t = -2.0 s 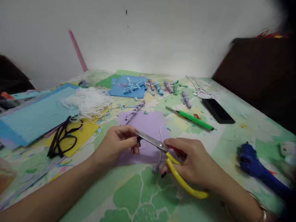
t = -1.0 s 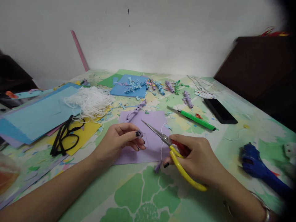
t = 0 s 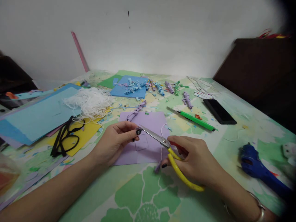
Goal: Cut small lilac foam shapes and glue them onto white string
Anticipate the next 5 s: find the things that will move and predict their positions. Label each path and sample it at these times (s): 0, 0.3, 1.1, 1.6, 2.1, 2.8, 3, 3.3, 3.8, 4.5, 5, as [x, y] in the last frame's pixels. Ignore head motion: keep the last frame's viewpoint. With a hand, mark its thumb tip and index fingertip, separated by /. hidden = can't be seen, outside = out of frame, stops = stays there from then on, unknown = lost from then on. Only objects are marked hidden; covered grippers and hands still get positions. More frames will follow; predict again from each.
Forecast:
small lilac foam piece: [141, 129] [141, 132] [142, 133] [142, 134] [140, 133] [140, 136] [140, 136] [140, 134] [142, 132] [143, 134] [143, 134]
left hand: [142, 132]/[139, 129] [143, 132]/[138, 131] [143, 136]/[140, 132] [142, 136]/[140, 133] [142, 135]/[141, 134] [139, 139]/[139, 138] [139, 139]/[138, 139] [138, 136]/[138, 135] [142, 133]/[142, 128] [146, 135]/[142, 131] [145, 136]/[142, 131]
right hand: [166, 157]/[166, 146] [166, 158]/[165, 143] [165, 159]/[164, 143] [164, 160]/[163, 145] [163, 159]/[164, 144] [166, 159]/[165, 147] [165, 160]/[165, 148] [167, 155]/[168, 143] [164, 159]/[167, 146] [159, 160]/[164, 147] [158, 161]/[164, 149]

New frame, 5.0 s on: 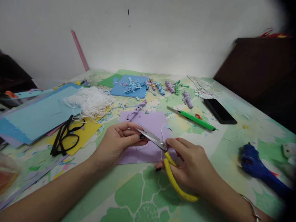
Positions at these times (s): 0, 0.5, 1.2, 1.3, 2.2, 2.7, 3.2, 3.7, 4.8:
scissors with yellow and red handles: [167, 152] [167, 154] [168, 149] [172, 146] [165, 153] [164, 153] [164, 153] [165, 154] [166, 155]
left hand: [146, 136]/[142, 130] [143, 136]/[133, 128] [144, 134]/[135, 129] [143, 133]/[138, 130] [146, 135]/[140, 129] [146, 134]/[139, 129] [146, 133]/[140, 129] [145, 134]/[138, 128] [143, 137]/[132, 120]
right hand: [159, 160]/[164, 148] [163, 160]/[164, 150] [165, 156]/[166, 146] [167, 153]/[169, 145] [158, 160]/[163, 150] [161, 160]/[163, 150] [160, 158]/[162, 150] [159, 160]/[163, 152] [161, 163]/[164, 156]

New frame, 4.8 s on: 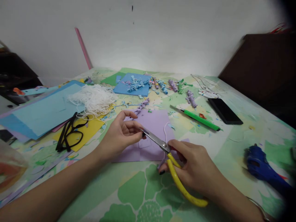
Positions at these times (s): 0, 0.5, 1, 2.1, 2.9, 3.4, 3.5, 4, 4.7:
scissors with yellow and red handles: [170, 154] [170, 154] [171, 153] [171, 155] [172, 155] [172, 155] [172, 156] [173, 158] [173, 159]
left hand: [146, 135]/[136, 118] [146, 135]/[137, 120] [146, 134]/[136, 119] [144, 135]/[134, 120] [144, 135]/[135, 121] [146, 134]/[133, 125] [146, 134]/[133, 126] [146, 135]/[138, 128] [146, 132]/[144, 130]
right hand: [165, 162]/[167, 155] [163, 163]/[167, 155] [166, 162]/[168, 155] [166, 163]/[168, 154] [165, 163]/[169, 157] [163, 166]/[170, 162] [163, 166]/[171, 163] [160, 171]/[172, 166] [159, 172]/[170, 169]

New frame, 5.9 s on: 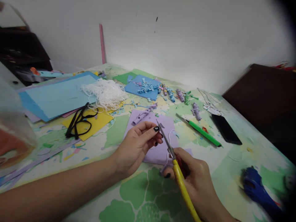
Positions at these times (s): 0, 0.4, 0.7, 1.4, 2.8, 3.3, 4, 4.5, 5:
scissors with yellow and red handles: [175, 162] [176, 161] [178, 163] [180, 164] [178, 162] [177, 163] [188, 147] [199, 144] [207, 149]
small lilac foam piece: [160, 126] [161, 127] [161, 128] [159, 132] [156, 134] [154, 135] [155, 132] [164, 143] [170, 149]
left hand: [161, 129]/[159, 128] [161, 129]/[160, 129] [161, 129]/[160, 131] [160, 132]/[159, 134] [154, 136]/[155, 135] [152, 137]/[153, 137] [157, 133]/[155, 135] [167, 144]/[164, 146] [175, 150]/[172, 153]
right hand: [163, 166]/[167, 166] [163, 168]/[170, 167] [167, 168]/[174, 171] [169, 170]/[178, 174] [173, 167]/[176, 159] [176, 166]/[175, 160] [182, 149]/[188, 148] [202, 150]/[198, 146] [187, 151]/[179, 143]

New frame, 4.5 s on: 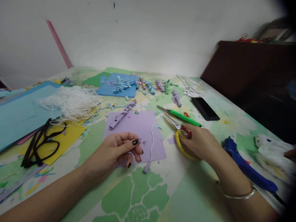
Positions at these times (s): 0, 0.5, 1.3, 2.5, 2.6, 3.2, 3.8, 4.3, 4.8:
scissors with yellow and red handles: [181, 130] [186, 134] [186, 134] [186, 134] [186, 134] [186, 134] [180, 131] [180, 131] [188, 132]
small lilac foam piece: [139, 141] [146, 146] [150, 151] [150, 152] [150, 152] [149, 157] [126, 134] [126, 136] [147, 138]
left hand: [141, 141]/[140, 144] [150, 146]/[148, 149] [152, 154]/[154, 154] [150, 151]/[154, 156] [151, 153]/[155, 157] [148, 155]/[146, 157] [125, 135]/[125, 132] [126, 138]/[126, 136] [147, 137]/[143, 135]
right hand: [183, 135]/[181, 132] [163, 142]/[155, 137] [157, 151]/[148, 149] [155, 153]/[149, 150] [155, 153]/[149, 150] [156, 156]/[147, 154] [181, 135]/[180, 134] [179, 136]/[180, 134] [164, 142]/[158, 137]

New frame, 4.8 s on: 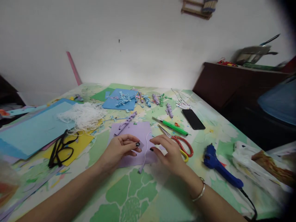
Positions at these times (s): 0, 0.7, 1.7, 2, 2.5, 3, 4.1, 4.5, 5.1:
small lilac foam piece: [141, 144] [147, 147] [147, 151] [148, 150] [148, 149] [148, 149] [148, 151] [139, 139] [134, 136]
left hand: [141, 143]/[139, 142] [147, 148]/[146, 143] [142, 150]/[147, 155] [146, 151]/[147, 149] [144, 151]/[146, 153] [145, 152]/[146, 150] [147, 154]/[149, 154] [138, 141]/[141, 137] [133, 134]/[133, 134]
right hand: [154, 148]/[149, 143] [149, 151]/[147, 148] [149, 153]/[149, 150] [151, 150]/[149, 146] [150, 151]/[150, 147] [150, 149]/[151, 147] [151, 154]/[149, 150] [173, 137]/[171, 137] [174, 146]/[176, 138]

